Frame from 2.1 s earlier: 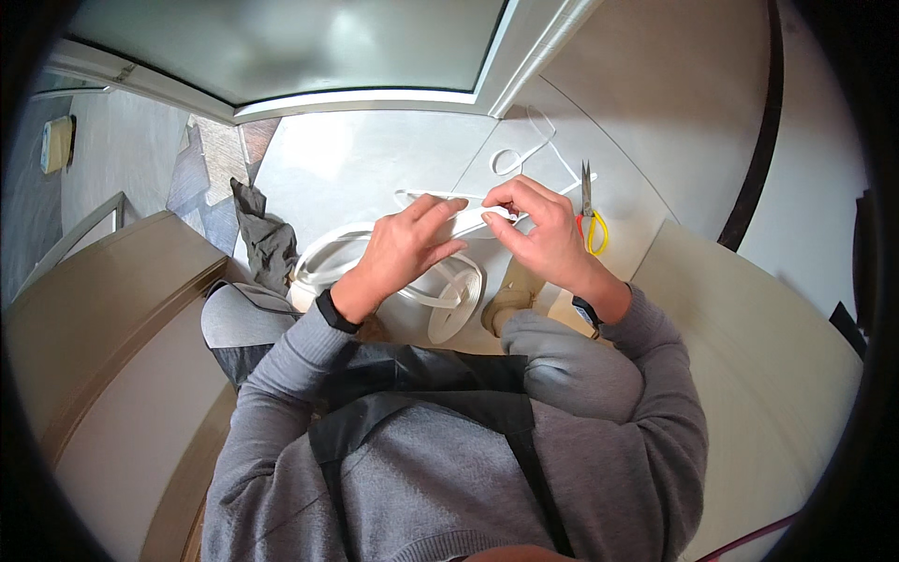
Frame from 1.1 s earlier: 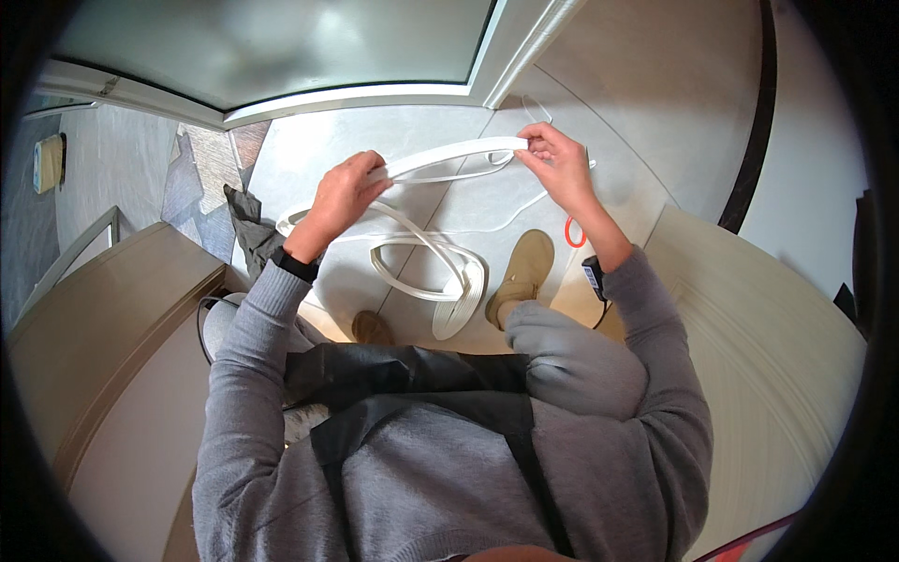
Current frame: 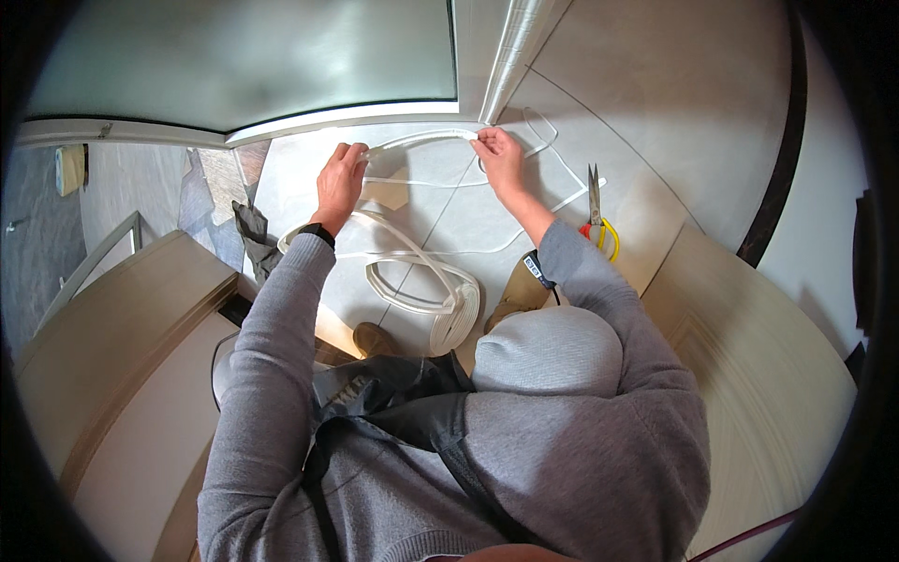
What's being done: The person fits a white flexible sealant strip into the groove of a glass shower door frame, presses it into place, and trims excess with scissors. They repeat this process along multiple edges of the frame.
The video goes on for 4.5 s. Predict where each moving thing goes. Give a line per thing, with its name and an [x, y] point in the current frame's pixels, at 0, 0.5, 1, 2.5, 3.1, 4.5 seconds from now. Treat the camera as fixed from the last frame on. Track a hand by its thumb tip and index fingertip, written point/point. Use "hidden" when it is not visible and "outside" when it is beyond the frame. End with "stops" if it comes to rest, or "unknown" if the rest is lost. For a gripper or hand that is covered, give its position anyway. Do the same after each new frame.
left hand: [363, 164]/[365, 152] [365, 153]/[367, 141] [365, 152]/[367, 141] [368, 187]/[372, 170] [368, 222]/[360, 194] [391, 243]/[388, 249]
right hand: [469, 141]/[476, 133] [473, 136]/[475, 135] [475, 131]/[477, 130] [477, 150]/[479, 146] [517, 146]/[513, 145] [450, 230]/[451, 226]

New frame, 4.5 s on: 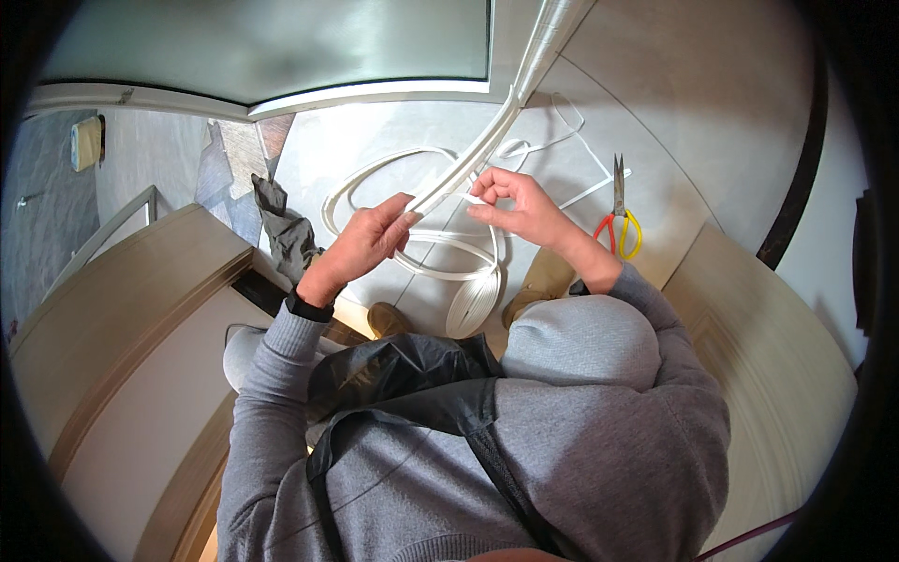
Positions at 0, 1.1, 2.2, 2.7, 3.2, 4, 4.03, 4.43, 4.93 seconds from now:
white flexible sealant strip: [421, 211] [447, 197] [417, 233] stops
white-framed frosted glass shower door: [302, 49] [302, 49] [302, 49] [302, 49] [302, 49] outside outside [191, 3] outside
left hand: [415, 216]/[411, 223] [383, 235]/[392, 250] unknown
right hand: [475, 206]/[476, 203] [557, 119]/[562, 140] unknown

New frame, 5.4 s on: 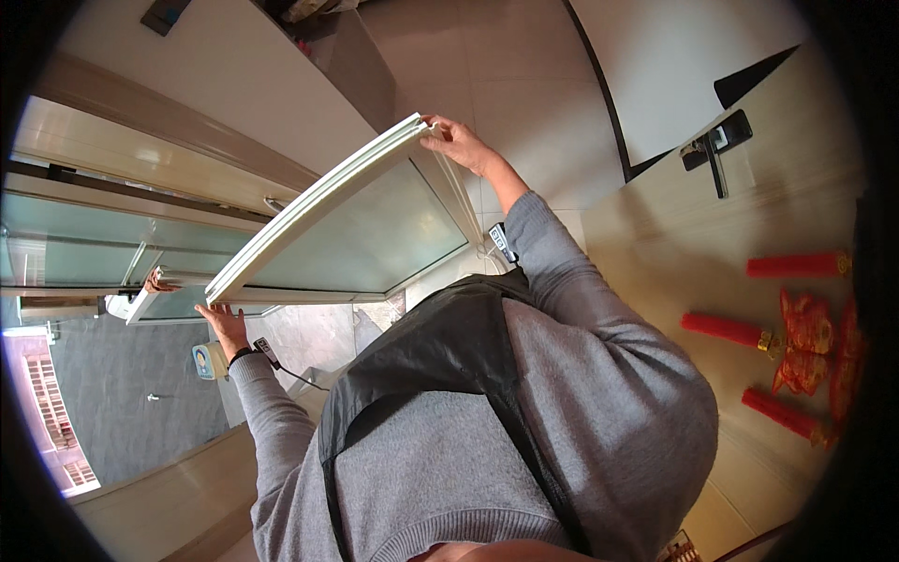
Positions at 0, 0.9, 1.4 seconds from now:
white-framed frosted glass shower door: [358, 232] [293, 302] [209, 345]
left hand: [193, 308]/[210, 293] [197, 346]/[202, 331] [129, 388]/[127, 370]
right hand: [417, 142]/[415, 123] [430, 208]/[430, 163] [331, 255]/[320, 205]

